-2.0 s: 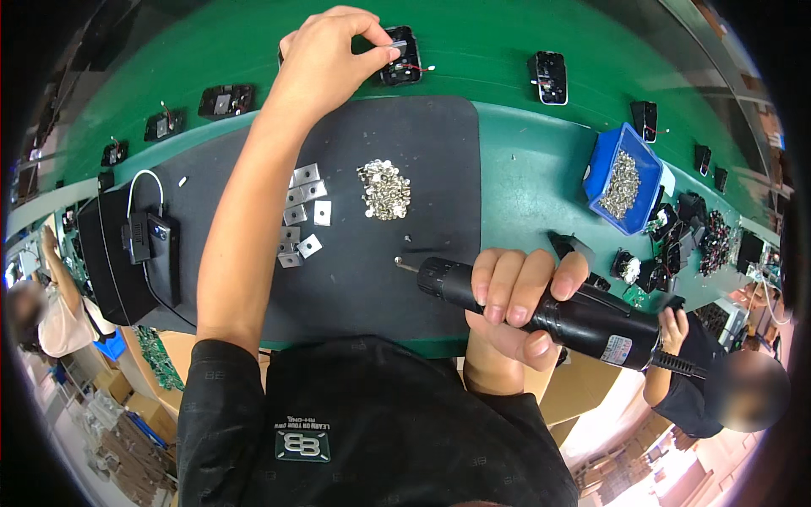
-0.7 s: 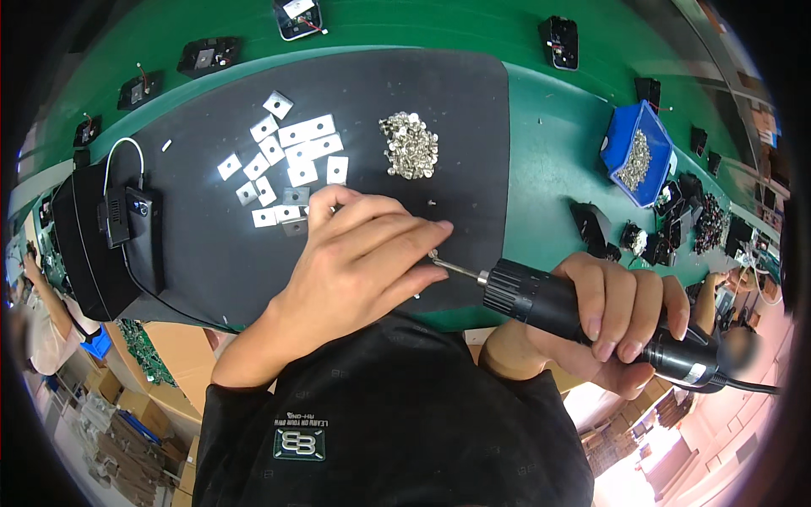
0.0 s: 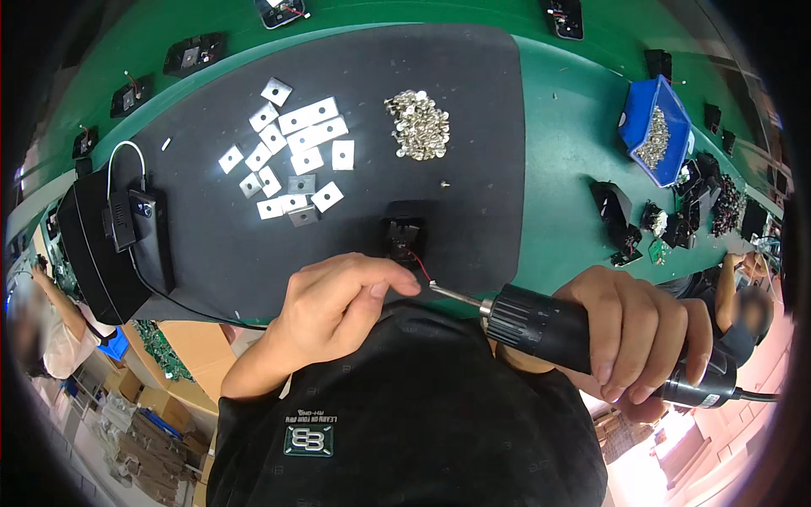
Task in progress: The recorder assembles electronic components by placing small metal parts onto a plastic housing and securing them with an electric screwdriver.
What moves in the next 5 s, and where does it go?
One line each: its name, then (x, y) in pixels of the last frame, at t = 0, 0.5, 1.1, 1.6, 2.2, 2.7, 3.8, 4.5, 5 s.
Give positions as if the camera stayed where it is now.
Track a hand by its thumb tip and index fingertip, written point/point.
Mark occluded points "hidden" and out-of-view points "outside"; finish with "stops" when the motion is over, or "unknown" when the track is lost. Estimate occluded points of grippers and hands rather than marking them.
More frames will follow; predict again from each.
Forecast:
black electric screwdriver: (602, 345) (601, 356) (591, 359) (589, 360) (586, 349) (582, 343) (558, 308) (552, 315) (550, 313)
small silver screw: (433, 285) hidden hidden (419, 297) hidden hidden hidden hidden hidden
left hand: (380, 279)/(400, 280) (371, 298)/(371, 286) (404, 311)/(408, 298) (410, 308)/(413, 293) (410, 288)/(416, 287) (416, 288)/(417, 284) (410, 267)/(421, 203) stops
right hand: (645, 421)/(691, 376) (646, 431)/(693, 387) (632, 440)/(677, 397) (625, 447)/(676, 405) (610, 449)/(661, 394) (615, 437)/(673, 374) (571, 379)/(611, 312) (540, 379)/(600, 322) (521, 388)/(571, 341)

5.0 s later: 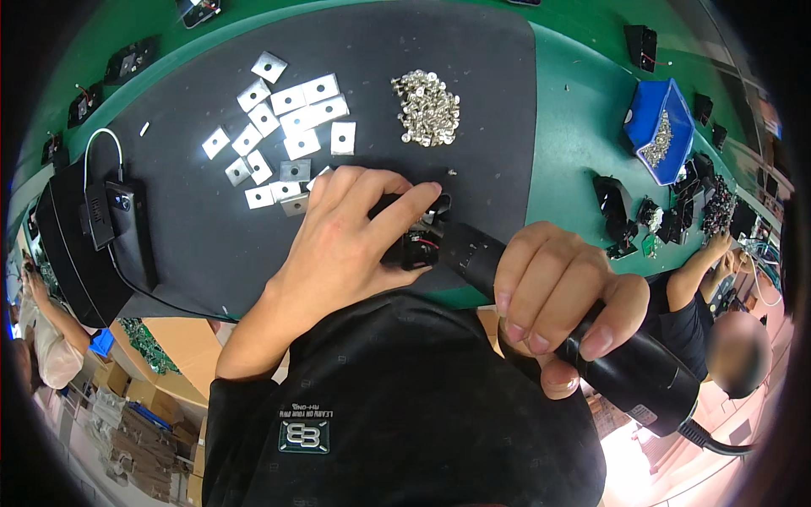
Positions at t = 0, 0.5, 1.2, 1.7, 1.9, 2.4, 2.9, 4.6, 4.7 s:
black electric screwdriver: (570, 319) (566, 329) (594, 222) (594, 219) (592, 221) (592, 227) (600, 240) (614, 249) (614, 254)
black plastic housing with red wire: (414, 232) (414, 234) (417, 95) outside outside stops
small square metal plate: hidden hidden (414, 75) outside outside stops
small square metal plate: hidden hidden hidden hidden hidden hidden (363, 163) outside outside
left hand: (411, 264)/(431, 193) (410, 265)/(429, 195) (441, 132)/(433, 11) outside (367, 117)/(338, 33) (366, 185)/(356, 137) (369, 178)/(359, 150) outside outside
right hand: (539, 392)/(591, 349) (542, 403)/(587, 379) (609, 247)/(635, 188) (601, 230)/(623, 177) (603, 236)/(628, 181) (604, 246)/(628, 192) (598, 259)/(626, 203) (563, 274)/(595, 210) (563, 274)/(596, 211)

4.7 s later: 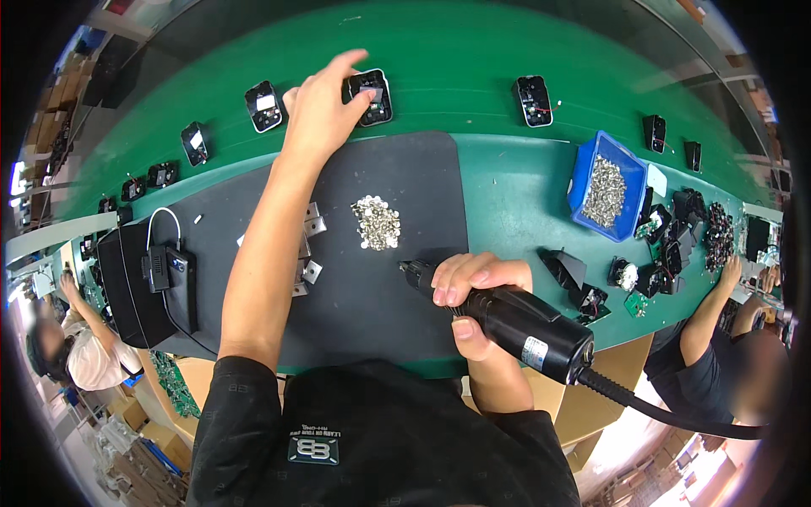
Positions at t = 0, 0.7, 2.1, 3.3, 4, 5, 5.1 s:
black electric screwdriver: (502, 313) (504, 286) (473, 362) (442, 336) (437, 333) (435, 322) (422, 321)
black plastic housing with red wire: (370, 98) (351, 291) (362, 276) (365, 291) stops
small square metal plate: (371, 95) hidden hidden (354, 283) (355, 278) stops
small silver screw: hidden (390, 265) (359, 312) hidden hidden hidden hidden
left hand: (369, 91)/(362, 69) (350, 285)/(352, 263) (374, 317)/(371, 302) (363, 311)/(371, 255) stops
right hand: (447, 331)/(481, 280) (524, 308)/(536, 245) (504, 433)/(546, 366) (446, 385)/(481, 315) (436, 386)/(467, 331) (422, 368)/(461, 326) (410, 363)/(441, 322)

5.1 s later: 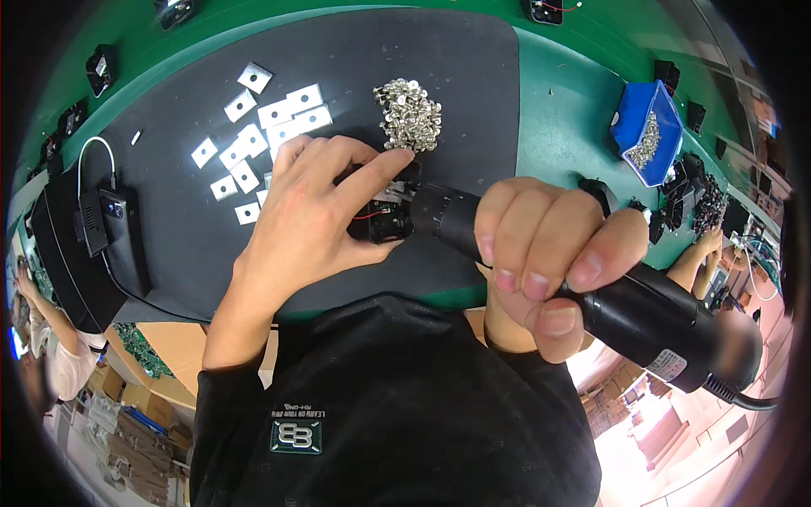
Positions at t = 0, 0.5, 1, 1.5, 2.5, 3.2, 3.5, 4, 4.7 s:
black electric screwdriver: (564, 279) (585, 320) (598, 233) (611, 242) (624, 289) (611, 281) (618, 267) (623, 275) (647, 299)
black plastic housing with red wire: (384, 207) (386, 212) (352, 14) outside stops
small square metal plate: (390, 193) (394, 202) (353, 4) outside stops
small square metal plate: hidden hidden (307, 189) (307, 189) (307, 189) (307, 189) (307, 189) (306, 183) outside
small silver screw: hidden hidden hidden hidden (463, 194) (467, 181) (469, 176) (497, 174) (575, 202)
left hand: (378, 240)/(402, 159) (383, 244)/(406, 170) (349, 58)/outside (364, 78)/(384, 4) (430, 188)/(435, 172) (428, 192)/(448, 158) (320, 201)/(305, 177) (307, 205)/(293, 178) outside
right hand: (548, 340)/(594, 284) (591, 384)/(686, 291) (598, 246)/(653, 186) (606, 259)/(657, 193) (642, 354)/(694, 281) (627, 336)/(675, 259) (647, 318)/(690, 256) (640, 322)/(676, 274) (639, 343)/(677, 300)

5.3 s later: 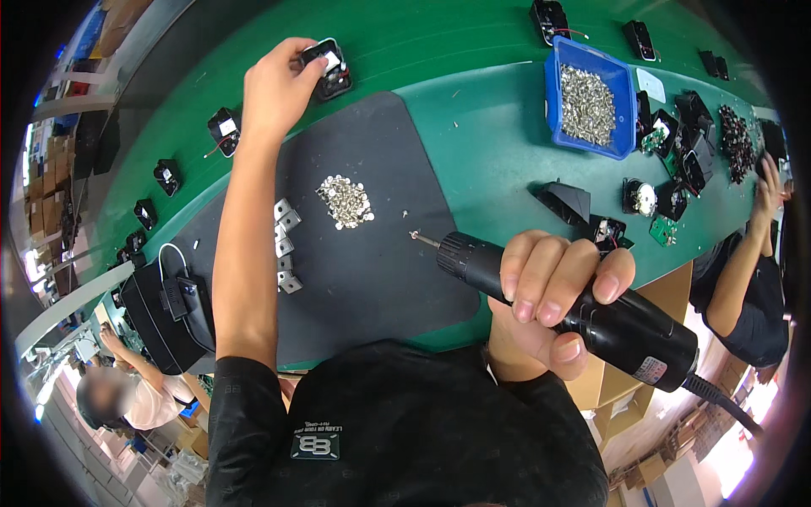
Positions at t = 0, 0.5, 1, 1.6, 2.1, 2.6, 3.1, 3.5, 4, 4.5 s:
black electric screwdriver: (568, 304) (532, 290) (457, 328) (418, 306) (402, 315) (435, 315) (532, 251) (511, 185) (483, 135) (544, 210)
black plastic housing with red wire: (326, 70) (364, 280) (365, 278) (370, 273) (371, 271) (375, 272) (315, 112) (286, 82) (265, 94) (265, 94)
small square metal plate: (329, 62) (362, 272) (364, 266) (366, 259) (347, 209) (327, 156) (309, 104) (293, 99) (276, 95) (262, 93)
small silver screw: (414, 234) (388, 245) (345, 285) hidden hidden hidden hidden hidden hidden hidden
left hand: (322, 60)/(309, 50) (369, 287)/(349, 242) (387, 307)/(349, 245) (383, 295)/(363, 238) (384, 294)/(366, 237) (383, 295)/(366, 238) (331, 135)/(295, 73) (295, 96)/(257, 51) (268, 224)/(242, 188) (257, 244)/(245, 217)
right hand: (561, 365)/(613, 297) (575, 356)/(630, 270) (473, 396)/(522, 327) (426, 354)/(461, 284) (383, 349)/(416, 314) (448, 400)/(497, 346) (495, 256)/(542, 195) (430, 207)/(460, 157) (422, 175)/(463, 121) (465, 203)/(506, 155)

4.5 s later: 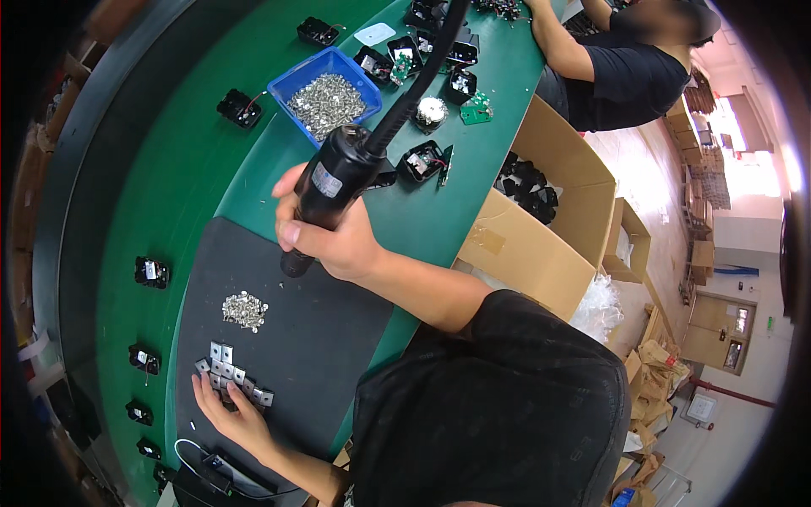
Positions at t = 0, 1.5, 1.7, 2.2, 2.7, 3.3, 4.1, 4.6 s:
black electric screwdriver: (329, 193) (356, 223) (371, 218) (385, 195) (379, 201) (364, 213) (353, 212) (362, 214)
black plastic housing with red wire: (238, 109) (238, 109) (238, 109) (238, 109) (212, 197) (202, 321) (178, 346) (204, 336)
small square metal plate: hidden (236, 281) (218, 165) (231, 126) (219, 188) (209, 312) hidden hidden
left hand: (227, 386)/(205, 372) (237, 288)/(227, 287) (215, 178)/(209, 178) (230, 124)/(223, 128) (211, 195)/(198, 185) (211, 313)/(194, 306) (169, 346)/(164, 332) (210, 328)/(199, 321)
right hand: (279, 238)/(278, 189) (379, 233)/(354, 171) (394, 232)/(373, 170) (386, 223)/(377, 165) (384, 218)/(370, 166) (375, 211)/(355, 156) (374, 225)/(347, 170) (379, 224)/(350, 166)

